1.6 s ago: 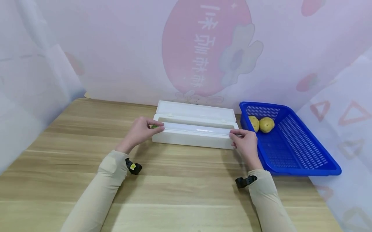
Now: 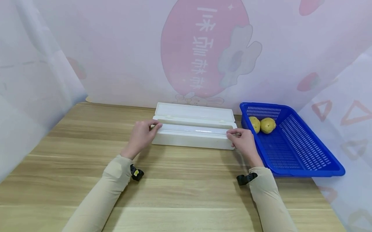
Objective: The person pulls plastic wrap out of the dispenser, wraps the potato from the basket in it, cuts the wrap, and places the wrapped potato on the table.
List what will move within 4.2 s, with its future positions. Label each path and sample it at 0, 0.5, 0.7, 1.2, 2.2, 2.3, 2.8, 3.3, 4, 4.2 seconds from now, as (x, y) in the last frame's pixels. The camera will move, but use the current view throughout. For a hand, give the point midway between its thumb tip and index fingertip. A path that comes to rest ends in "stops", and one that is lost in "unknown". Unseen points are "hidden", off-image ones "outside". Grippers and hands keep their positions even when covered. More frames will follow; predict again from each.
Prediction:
clear plastic wrap sheet: (195, 131) (194, 130) (194, 130) (194, 130) (194, 130) (194, 130) (194, 130) (195, 125) (195, 119) (196, 119)
left hand: (156, 125) (155, 124) (155, 125) (155, 125) (156, 128) (156, 127) (156, 123) (154, 117) (152, 107) (151, 105)
right hand: (220, 133) (220, 132) (219, 131) (220, 131) (219, 131) (219, 131) (220, 128) (222, 122) (227, 112) (229, 110)

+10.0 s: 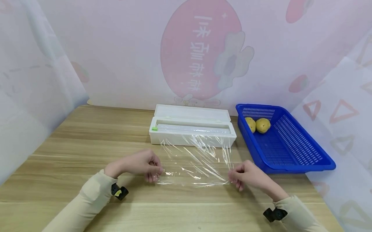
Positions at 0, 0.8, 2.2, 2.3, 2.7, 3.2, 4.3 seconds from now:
left hand: (155, 174) (155, 177) (155, 164) (157, 165) (159, 170) stops
right hand: (223, 178) (221, 181) (221, 186) (221, 186) (221, 186) (223, 176) (251, 118)

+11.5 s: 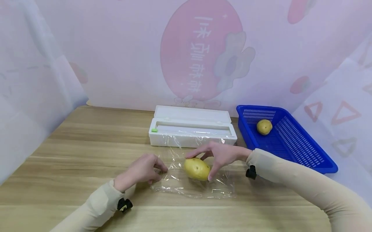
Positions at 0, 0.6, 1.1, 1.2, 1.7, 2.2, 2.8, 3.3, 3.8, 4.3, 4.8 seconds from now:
yellow potato: (198, 169) (194, 175) (193, 178) stops
left hand: (157, 175) (157, 175) (158, 175) (159, 174) (160, 172) (152, 192) (150, 190) (147, 190) (146, 185) (150, 169) (177, 182)
right hand: (190, 167) (188, 174) (189, 164) (189, 158) (212, 158) (220, 180) (225, 195) (226, 194) (228, 193) (227, 188) (227, 188)

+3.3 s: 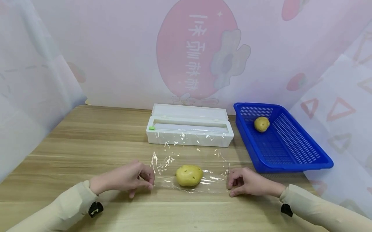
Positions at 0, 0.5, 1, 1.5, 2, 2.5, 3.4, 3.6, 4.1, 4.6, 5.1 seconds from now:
clear plastic wrap sheet: (190, 163) (190, 163) (190, 162) (190, 162) (190, 162) (190, 160) (190, 158) (189, 157) (189, 155) (190, 154) (190, 151)
yellow potato: (189, 175) (189, 175) (189, 175) (189, 175) (188, 176) (188, 172) (188, 169) (188, 168) (187, 164) (189, 163) (188, 160)
left hand: (145, 187) (143, 183) (148, 167) (174, 179) (179, 176) (180, 171) (177, 166) (176, 161) (175, 166) (180, 164) (181, 159)
right hand: (222, 191) (224, 190) (224, 184) (224, 185) (224, 183) (198, 176) (185, 165) (185, 164) (185, 160) (185, 159) (187, 155)

